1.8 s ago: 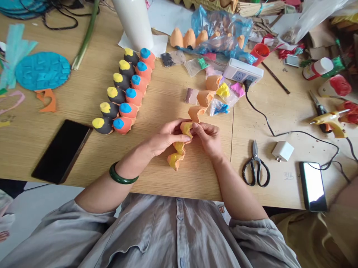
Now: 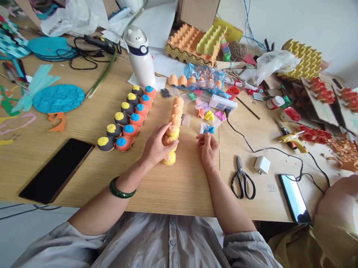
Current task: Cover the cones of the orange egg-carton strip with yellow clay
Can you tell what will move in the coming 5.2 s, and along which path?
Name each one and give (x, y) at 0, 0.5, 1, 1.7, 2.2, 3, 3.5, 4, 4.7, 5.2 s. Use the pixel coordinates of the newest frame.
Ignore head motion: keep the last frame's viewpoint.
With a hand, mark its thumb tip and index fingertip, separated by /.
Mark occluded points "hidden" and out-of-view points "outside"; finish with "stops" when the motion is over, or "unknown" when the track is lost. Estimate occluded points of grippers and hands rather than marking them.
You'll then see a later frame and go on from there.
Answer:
small bag of yellow clay: (210, 116) (210, 116) (210, 116) (210, 115) (218, 112) (190, 138) (189, 138) (190, 139) (195, 135) (193, 136)
left hand: (177, 141)/(173, 123) (165, 125)/(166, 120) (162, 125)/(169, 125) (168, 130)/(174, 128) (168, 130)/(175, 127) (194, 151)/(194, 148) (195, 144)/(195, 144) stops
right hand: (208, 130)/(197, 139) (216, 133)/(211, 134) (221, 130)/(219, 122) (210, 119)/(212, 118) (225, 113)/(222, 113) (202, 141)/(197, 141) (198, 144)/(191, 142) (195, 145)/(197, 144) (198, 145)/(197, 145) (200, 145)/(200, 148)

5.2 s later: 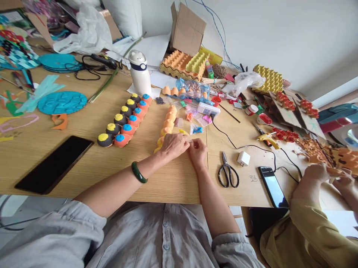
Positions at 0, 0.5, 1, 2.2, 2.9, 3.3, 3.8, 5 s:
small bag of yellow clay: (183, 133) (186, 133) (187, 141) (183, 140) (182, 136) (180, 134) (174, 133) (172, 134)
small piece of yellow clay: hidden hidden hidden hidden hidden (185, 143) (191, 139) (185, 145)
left hand: (185, 141)/(186, 143) (189, 144)/(189, 145) (184, 146)/(192, 128) (181, 139)/(184, 123) (180, 135)/(182, 123) (178, 133)/(181, 122) (171, 131)/(174, 122) (170, 133)/(171, 122)
right hand: (189, 141)/(190, 144) (190, 142)/(189, 138) (192, 139)/(191, 146) (186, 142)/(184, 140) (185, 143)/(184, 138) (182, 143)/(182, 145) (195, 134)/(189, 141) (186, 140)/(186, 143)

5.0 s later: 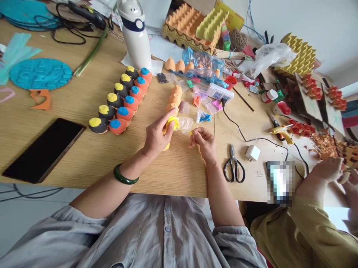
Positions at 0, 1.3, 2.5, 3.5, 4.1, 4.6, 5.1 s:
small bag of yellow clay: (177, 124) (178, 126) (185, 136) (177, 139) (176, 142) (176, 145) (176, 146)
left hand: (174, 122)/(176, 108) (175, 124)/(179, 110) (186, 134)/(187, 117) (186, 132)/(181, 139) (188, 136)/(179, 141) (186, 133)/(175, 142) (184, 130)/(174, 142)
right hand: (193, 131)/(193, 134) (188, 134)/(188, 133) (197, 129)/(195, 137) (184, 139)/(185, 146) (184, 140)/(185, 145) (184, 139)/(185, 145) (186, 138)/(188, 146)

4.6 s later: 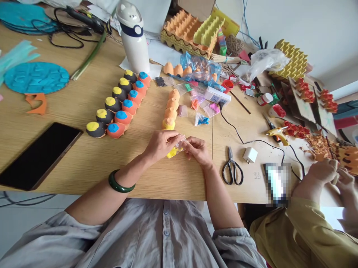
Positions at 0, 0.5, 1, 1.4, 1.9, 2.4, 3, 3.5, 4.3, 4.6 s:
orange egg-carton strip: (170, 118) (170, 118) (170, 118) (166, 121) (166, 121) (165, 120) (165, 119) (159, 104) (162, 113) (165, 127)
small bag of yellow clay: (175, 148) (175, 149) (203, 117) (202, 108) stops
small piece of yellow clay: hidden hidden hidden hidden hidden hidden (185, 125) (185, 122) (186, 117) (184, 134)
small bag of dusty-pink clay: (182, 111) (182, 111) (182, 111) (182, 111) (181, 111) (194, 104) hidden hidden hidden hidden
left hand: (184, 136)/(174, 146) (183, 133)/(173, 145) (163, 114)/(167, 111) (176, 127)/(169, 108) (171, 128)/(167, 110) (172, 128)/(167, 109) (171, 129)/(168, 112) (165, 127)/(159, 107) (167, 129)/(162, 111) (171, 135)/(167, 117)
right hand: (183, 143)/(184, 148) (184, 141)/(187, 149) (213, 112)/(211, 123) (202, 110)/(202, 118) (180, 115)/(186, 113) (197, 108)/(196, 111) (177, 119)/(178, 124) (184, 101)/(182, 107) (191, 107)/(184, 114) (189, 126)/(183, 128)

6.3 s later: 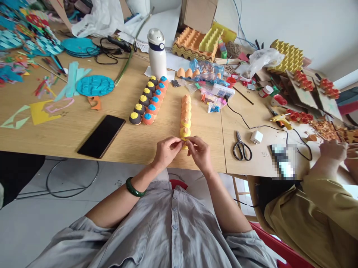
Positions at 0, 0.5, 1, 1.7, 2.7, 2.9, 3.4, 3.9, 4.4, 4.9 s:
small piece of yellow clay: (185, 139) (194, 140) (190, 143) (189, 147) (184, 147) (187, 147) (184, 148) (182, 148) (180, 150) (183, 153)
left hand: (184, 141)/(183, 146) (187, 141)/(188, 138) (189, 145)/(192, 143) (187, 148)/(191, 146) (185, 148)/(185, 137) (186, 149)/(188, 144) (186, 150)/(186, 148) (186, 151)/(186, 147) (187, 151)/(188, 148) (184, 152)/(186, 150)
right hand: (186, 140)/(183, 139) (196, 137)/(191, 141) (191, 141)/(188, 150) (199, 142)/(195, 133) (182, 151)/(180, 149) (186, 147)/(185, 149) (187, 147)/(183, 157) (187, 149)/(183, 157) (188, 150)/(183, 157) (187, 148)/(180, 159)

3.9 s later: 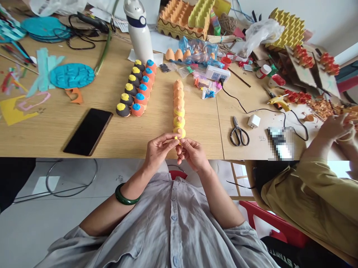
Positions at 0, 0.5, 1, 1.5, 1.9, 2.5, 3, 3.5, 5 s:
small piece of yellow clay: (176, 138) (174, 140) (177, 143) (171, 145) (170, 146) (171, 152) (170, 154) (168, 152) (174, 138)
left hand: (180, 140)/(181, 136) (182, 141)/(183, 138) (178, 142)/(182, 140) (179, 151)/(180, 147) (176, 154)/(177, 153) (175, 157)/(176, 155) (173, 160)/(173, 153) (169, 153)/(169, 151) (169, 136)/(171, 140)
right hand: (181, 138)/(178, 147) (182, 139)/(178, 147) (181, 137)/(175, 149) (173, 141)/(172, 152) (172, 141)/(171, 152) (166, 154)/(170, 150) (167, 155)/(171, 152) (162, 155)/(167, 149) (173, 136)/(176, 135)

